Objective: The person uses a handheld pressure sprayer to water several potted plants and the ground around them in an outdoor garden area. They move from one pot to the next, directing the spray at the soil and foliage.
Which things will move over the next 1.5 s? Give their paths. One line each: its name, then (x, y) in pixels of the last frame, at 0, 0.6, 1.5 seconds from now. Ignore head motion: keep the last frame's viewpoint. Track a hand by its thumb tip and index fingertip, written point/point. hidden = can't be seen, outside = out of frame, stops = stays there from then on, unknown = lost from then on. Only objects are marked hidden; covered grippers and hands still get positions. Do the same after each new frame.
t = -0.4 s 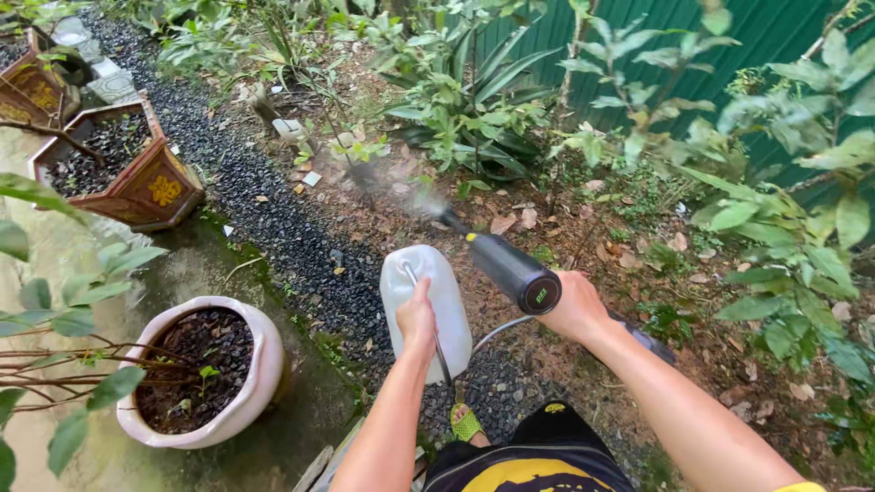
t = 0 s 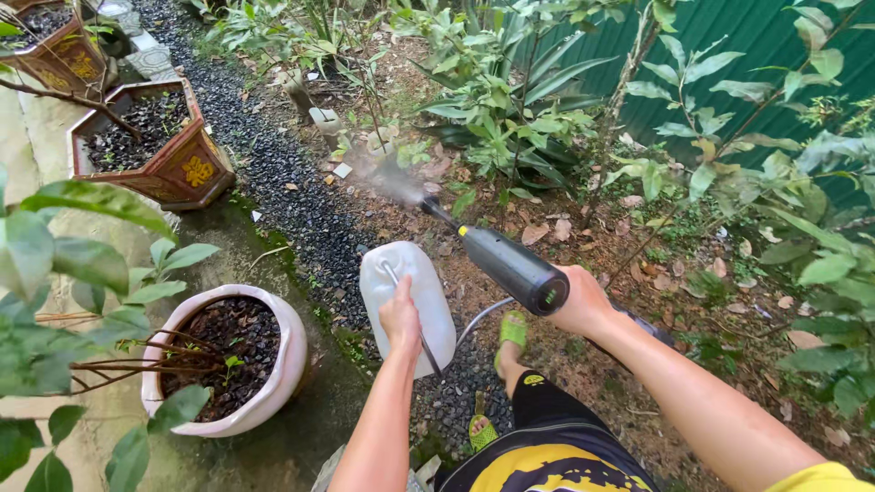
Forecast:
black handheld pressure sprayer: (511, 268) (463, 201) (405, 174)
white plastic water jug: (407, 307) (384, 251) (336, 205)
left hand: (404, 276)/(413, 303) (372, 224)/(378, 247) (332, 182)/(342, 203)
right hand: (533, 299)/(536, 284) (477, 231)/(481, 217) (412, 200)/(419, 182)

